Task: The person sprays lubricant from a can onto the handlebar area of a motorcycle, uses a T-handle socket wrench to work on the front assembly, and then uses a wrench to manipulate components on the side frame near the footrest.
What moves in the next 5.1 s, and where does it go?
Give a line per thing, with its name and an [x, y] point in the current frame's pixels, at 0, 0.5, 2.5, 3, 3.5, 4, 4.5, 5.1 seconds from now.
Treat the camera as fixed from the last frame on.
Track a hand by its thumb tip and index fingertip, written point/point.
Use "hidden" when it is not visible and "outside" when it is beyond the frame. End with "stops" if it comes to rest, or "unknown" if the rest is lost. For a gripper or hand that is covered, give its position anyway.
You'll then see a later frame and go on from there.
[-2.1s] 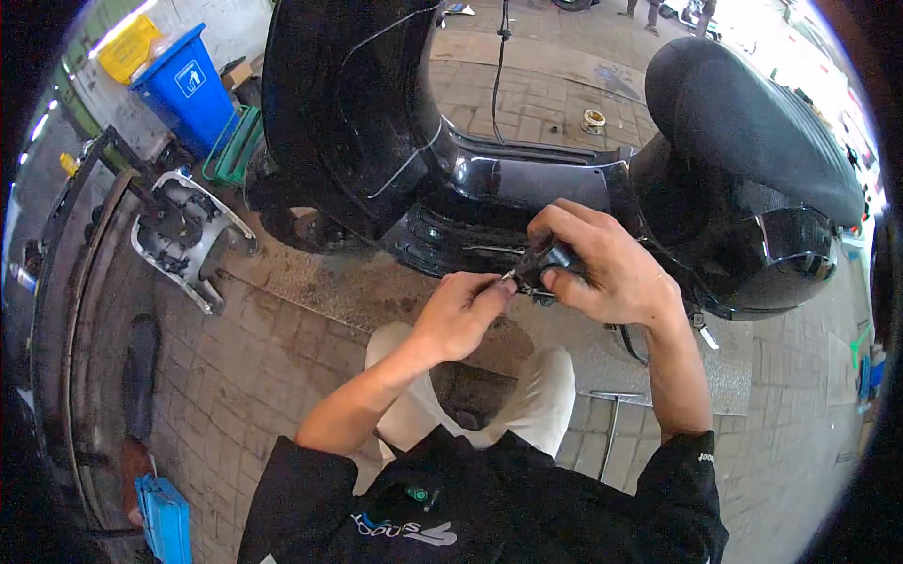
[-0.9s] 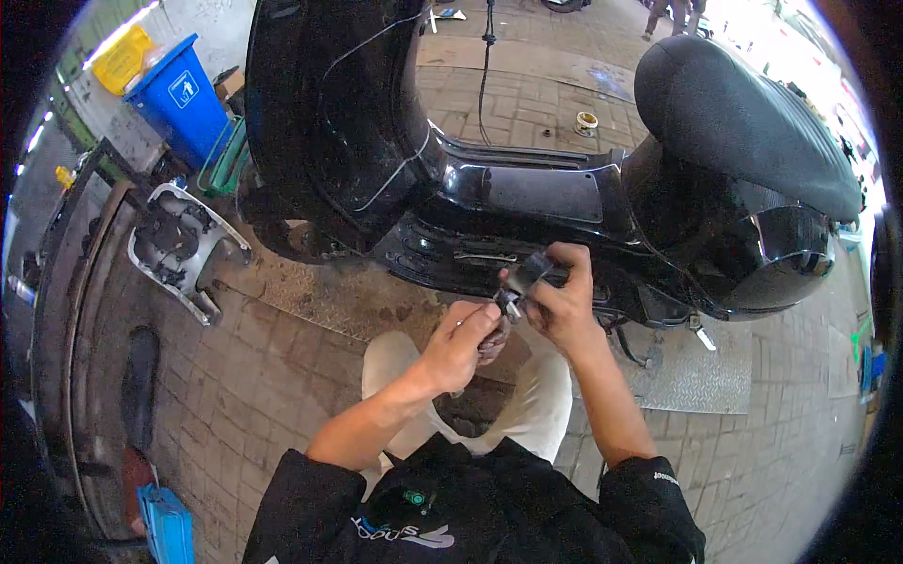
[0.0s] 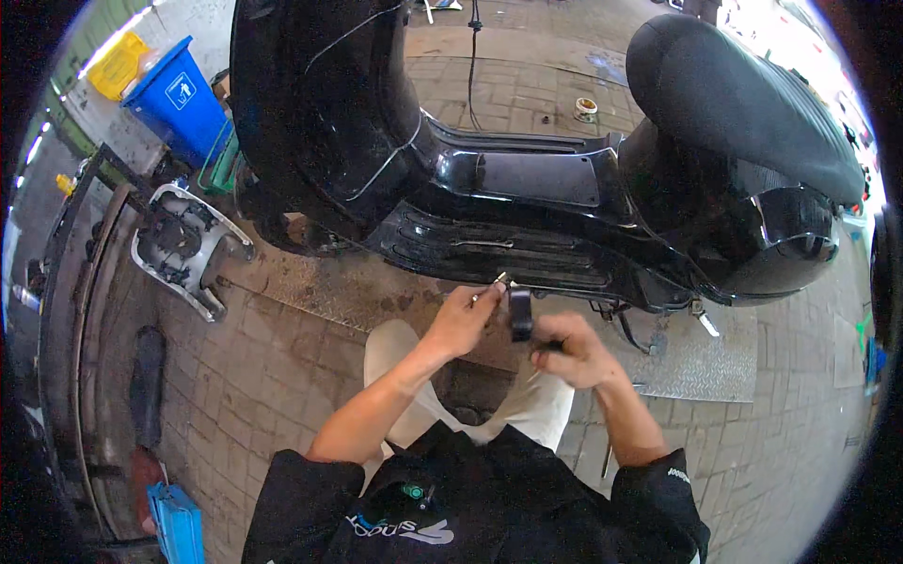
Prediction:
black ring-shaped clamp: [521, 313] [533, 278] [552, 301] [550, 296] [548, 320] [516, 330] stops
silver brake lever: [494, 288] [508, 313] [524, 352] [514, 338] [512, 332] [497, 322] stops
left hand: [501, 289]/[500, 305] [516, 313]/[507, 330] [512, 337]/[500, 362] [505, 325]/[489, 347] [505, 321]/[489, 342] [489, 311]/[483, 334] [492, 310]/[482, 338] [485, 308]/[490, 339]
right hand: [535, 358]/[518, 339] [551, 302]/[525, 285] [562, 316]/[548, 310] [566, 319]/[542, 303] [567, 338]/[543, 324] [547, 362]/[530, 348] [544, 363]/[520, 344] [540, 368]/[519, 350]

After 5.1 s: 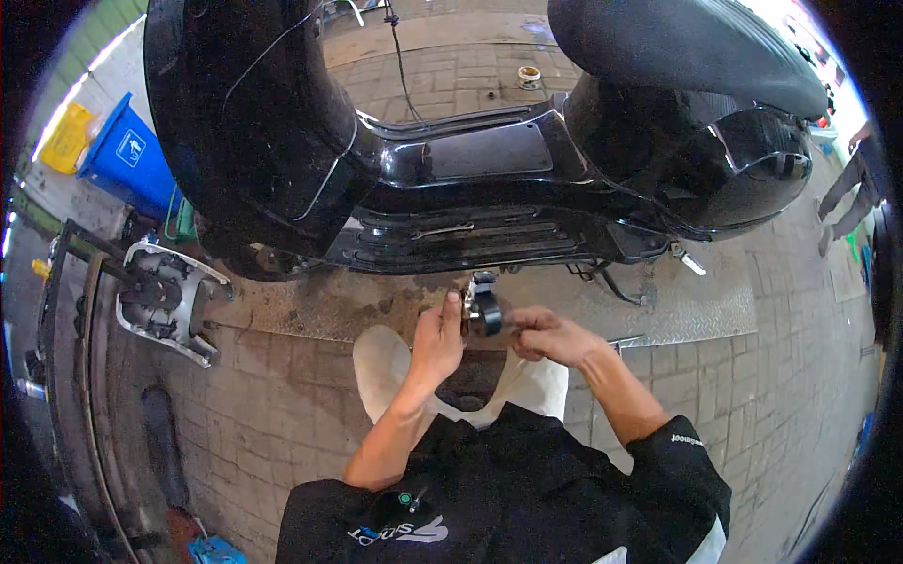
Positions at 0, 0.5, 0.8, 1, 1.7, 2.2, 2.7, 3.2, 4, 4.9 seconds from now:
black ring-shaped clamp: [485, 312] [491, 300] [519, 284] [490, 275] [490, 325] [477, 322] [475, 323] [461, 317] [481, 305] [469, 273]
silver brake lever: [467, 310] [474, 310] [485, 319] [474, 315] [464, 314] [454, 317] [455, 324] [445, 325] [457, 323] [460, 329]
left hand: [451, 296]/[466, 326] [461, 299]/[468, 331] [471, 310]/[478, 339] [462, 301]/[476, 341] [447, 305]/[471, 330] [436, 303]/[462, 334] [435, 309]/[462, 340] [429, 309]/[455, 338] [436, 305]/[455, 339] [443, 317]/[455, 355]
right hand: [520, 344]/[496, 331] [520, 329]/[498, 317] [544, 316]/[517, 301] [527, 315]/[510, 290] [527, 353]/[506, 338] [516, 354]/[497, 340] [512, 355]/[487, 342] [510, 350]/[482, 340] [512, 331]/[481, 321] [497, 303]/[471, 290]

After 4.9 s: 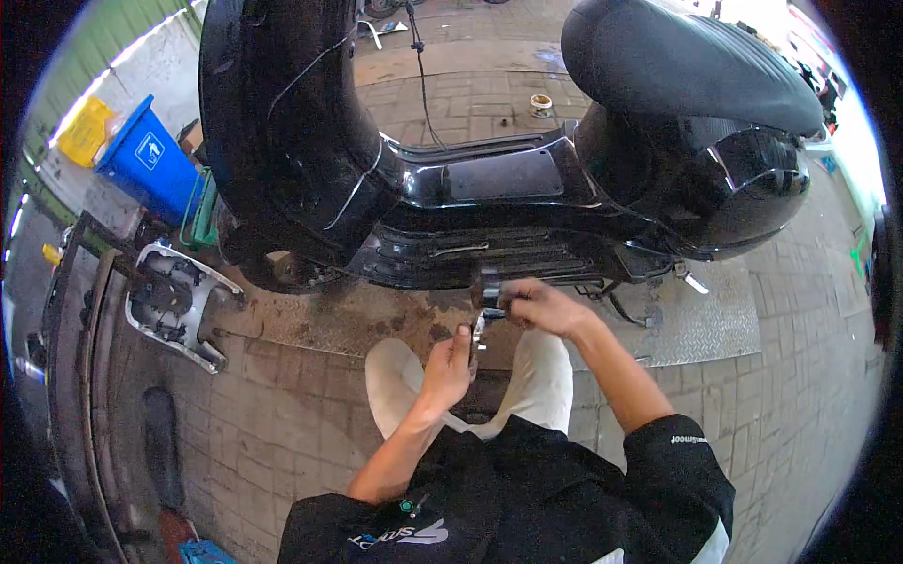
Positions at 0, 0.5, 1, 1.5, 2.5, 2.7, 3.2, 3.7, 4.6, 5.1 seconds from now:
black ring-shaped clamp: [487, 288] [502, 287] [507, 310] [510, 322] [515, 300] [485, 325] [492, 293] [504, 286] [481, 333] [468, 322]
silver brake lever: [477, 340] [474, 337] [472, 334] [474, 339] [491, 358] [467, 347] [475, 352] [478, 348] [467, 376] [465, 378]
left hand: [462, 327]/[470, 364] [462, 323]/[471, 359] [453, 321]/[474, 348] [457, 323]/[474, 357] [469, 342]/[482, 382] [446, 330]/[474, 362] [457, 334]/[476, 368] [460, 335]/[478, 365] [457, 324]/[463, 307] [451, 312]/[460, 311]
right hand: [512, 316]/[489, 304] [524, 305]/[491, 286] [534, 336]/[501, 318] [540, 344]/[511, 323] [534, 324]/[506, 305] [520, 359]/[500, 339] [526, 330]/[503, 309] [528, 321]/[504, 297] [490, 353]/[499, 326] [464, 329]/[476, 305]

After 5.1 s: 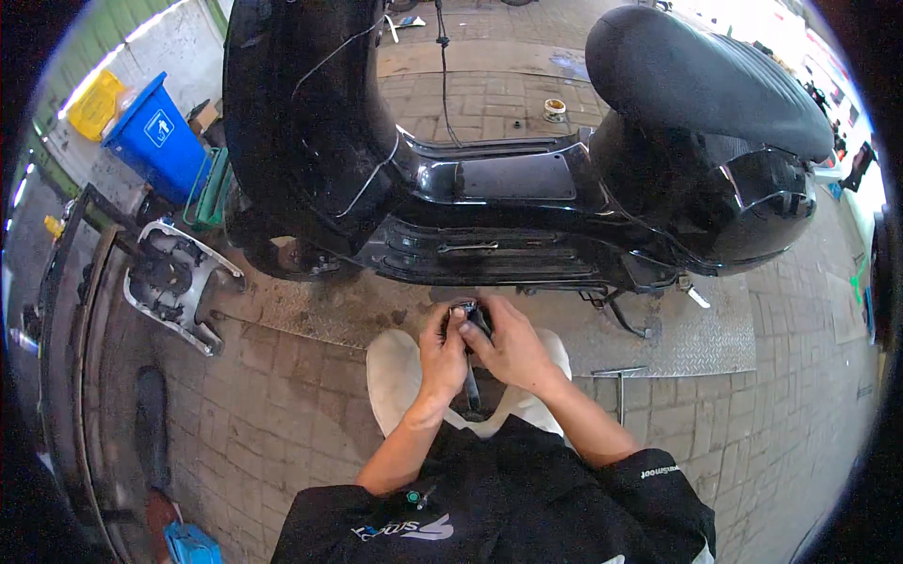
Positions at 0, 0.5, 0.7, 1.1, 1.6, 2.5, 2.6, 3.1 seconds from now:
black ring-shaped clamp: [477, 319] [461, 313] [463, 315] [448, 328] [513, 272] [517, 250] stops
silver brake lever: [470, 375] [473, 369] [454, 365] [449, 356] [426, 343] [430, 360] [429, 361] [419, 305]
left hand: [460, 308]/[468, 307] [442, 315]/[452, 313] [440, 313]/[452, 318] [429, 305]/[440, 309] [382, 295]/[409, 301] [373, 323]/[400, 328] [369, 322]/[397, 331] [339, 265]/[377, 273]
right hand: [472, 326]/[485, 303] [452, 331]/[470, 289] [449, 333]/[467, 292] [444, 343]/[451, 318] [506, 275]/[518, 256] [547, 247]/[550, 234] [548, 245]/[550, 233] [550, 256]/[547, 248]

